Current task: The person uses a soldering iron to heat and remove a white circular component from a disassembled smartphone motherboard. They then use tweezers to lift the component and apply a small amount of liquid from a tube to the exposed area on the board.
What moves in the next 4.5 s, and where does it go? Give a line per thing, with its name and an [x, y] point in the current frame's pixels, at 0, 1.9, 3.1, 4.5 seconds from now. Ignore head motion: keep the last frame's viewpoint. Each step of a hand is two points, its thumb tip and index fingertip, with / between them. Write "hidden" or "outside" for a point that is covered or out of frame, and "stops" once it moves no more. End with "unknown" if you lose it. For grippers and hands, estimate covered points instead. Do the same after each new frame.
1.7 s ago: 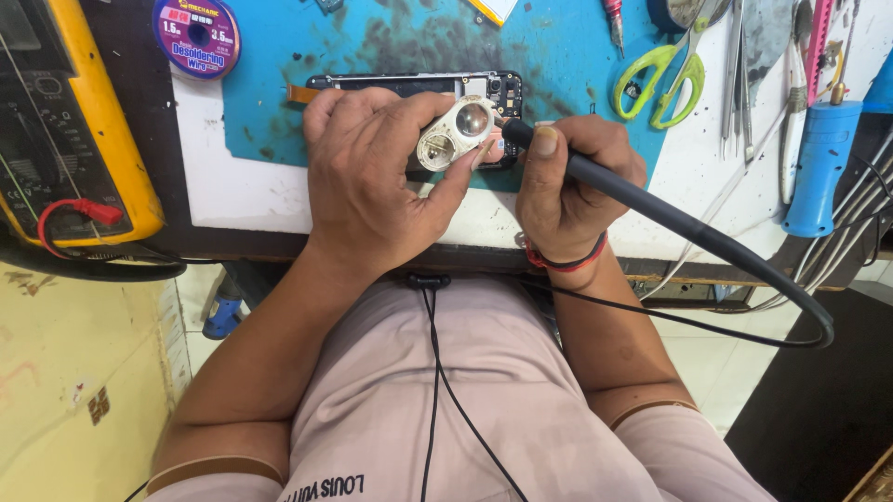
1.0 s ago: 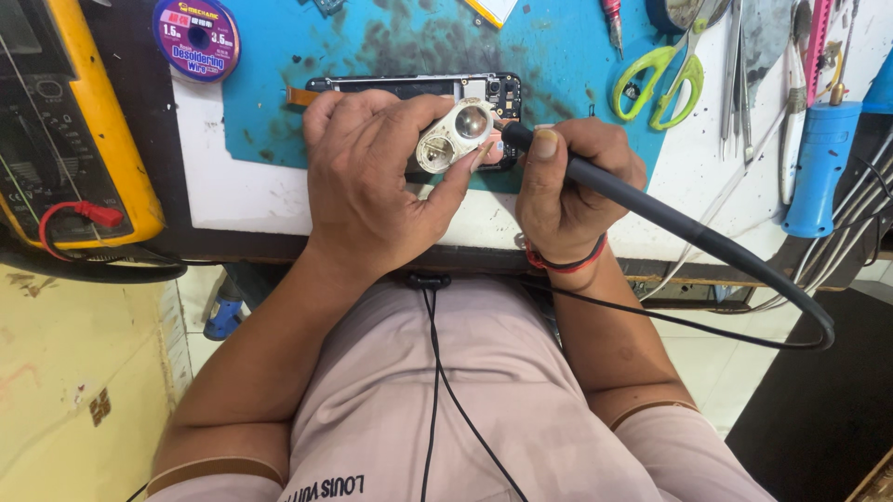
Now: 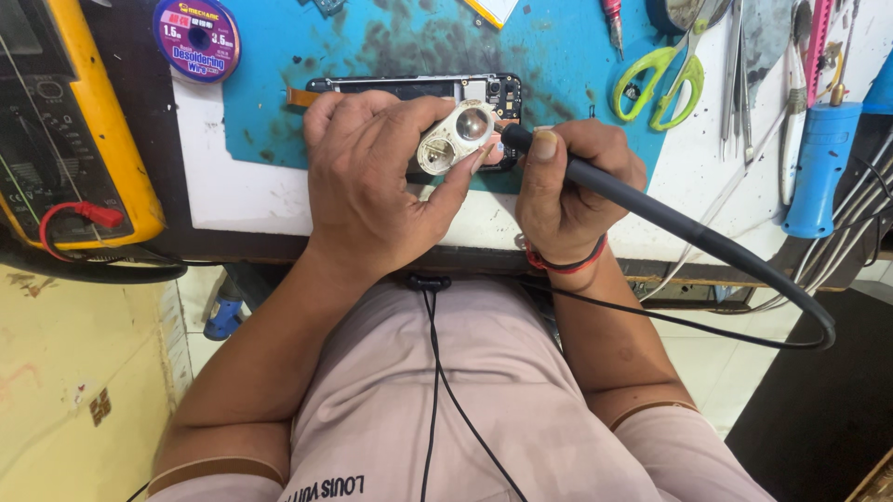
white double-lens magnifier loupe: [455, 138] [436, 225] [349, 21] [349, 21]
disassembled smartphone: [414, 123] [414, 123] [427, 140] [430, 141]
white toothbrush: [795, 121] [795, 121] hidden [503, 124]
left hand: [481, 151]/[452, 113] [452, 239]/[433, 188] [444, 184]/[414, 106] [449, 182]/[424, 120]
right hand: [543, 132]/[558, 144] outside [746, 122]/[770, 94] [509, 194]/[485, 124]

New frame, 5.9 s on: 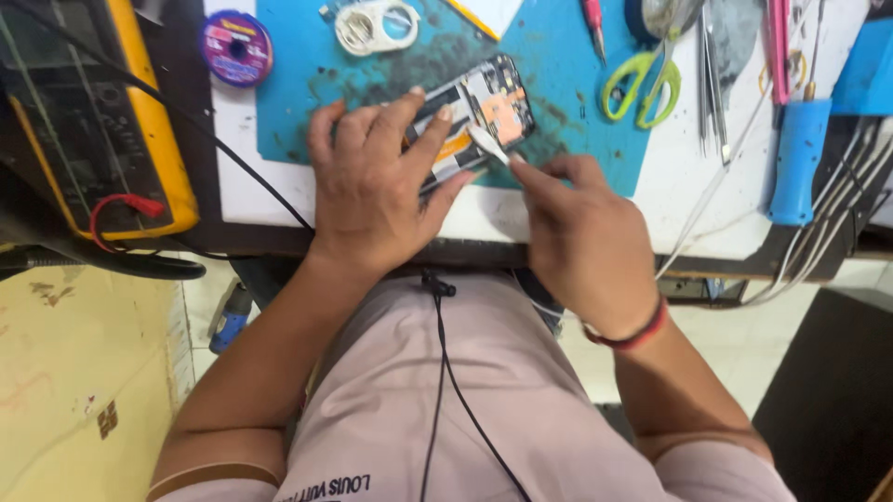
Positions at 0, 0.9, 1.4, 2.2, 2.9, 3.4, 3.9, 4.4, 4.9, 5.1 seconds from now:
disassembled smartphone: [446, 128] [468, 143] [493, 122] [499, 118] [491, 119] [493, 110] [495, 122] [492, 115] [493, 114] [495, 108]
white toothbrush: [519, 170] [520, 152] [515, 154] [532, 149] [576, 149] [492, 172] [489, 188] [488, 187] [490, 183] [494, 183]
left hand: [465, 178]/[442, 117] [431, 239]/[440, 68] [492, 212]/[454, 95] [489, 207]/[460, 104] [489, 171]/[488, 42] [459, 173]/[433, 69] [464, 183]/[434, 74] stops
right hand: [540, 206]/[522, 158] [530, 169]/[527, 139] [525, 171]/[513, 145] [535, 195]/[508, 153] [575, 189]/[581, 155] [505, 218]/[487, 173] [500, 226]/[479, 176] [512, 230]/[482, 179] [511, 230]/[483, 176] [519, 233]/[489, 183]

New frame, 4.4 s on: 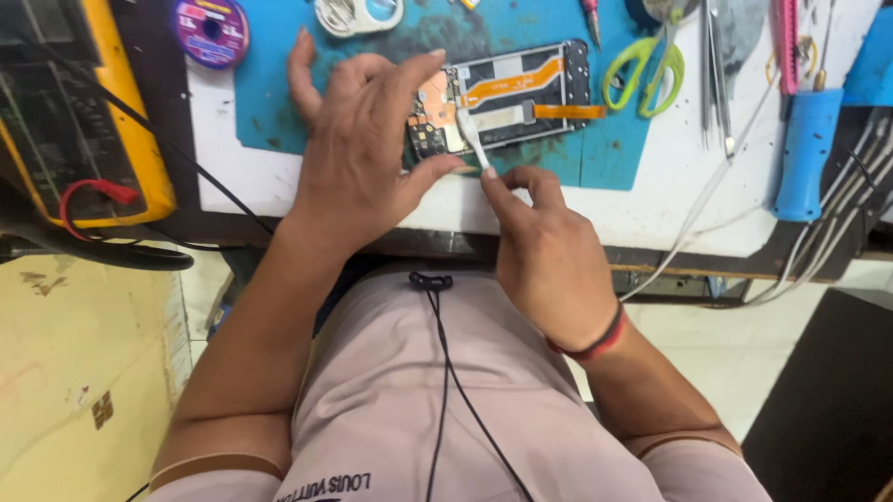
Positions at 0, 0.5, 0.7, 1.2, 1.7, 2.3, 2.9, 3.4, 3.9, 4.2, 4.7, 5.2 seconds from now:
white double-lens magnifier loupe: [359, 13] [359, 13] [359, 13] [359, 13] [359, 13] [358, 8] [373, 98] [441, 124] [444, 119] stops
white toothbrush: [490, 174] [492, 170] [496, 170] [512, 177] [740, 124] [745, 114] [749, 103] stops
long metal tweezers: [720, 79] [720, 79] [720, 79] [720, 79] [720, 79] [783, 62] [645, 202] [560, 156] [546, 154] [542, 152] stops
left hand: [459, 168]/[430, 58] [463, 164]/[433, 57] [462, 163]/[434, 55] [459, 160]/[433, 47] [357, 70]/outside [348, 38]/outside [384, 123]/[356, 72] [448, 153]/[438, 103] [453, 150]/[437, 98] stops
right hand: [514, 219]/[483, 165] [513, 220]/[485, 163] [521, 223]/[491, 170] [544, 218]/[518, 178] [725, 111]/[739, 94] [749, 98]/[761, 91] [575, 170]/[589, 168] [508, 131]/[511, 112] [500, 134]/[509, 127] [493, 135]/[505, 127] [488, 135]/[498, 124] [487, 133]/[498, 125]

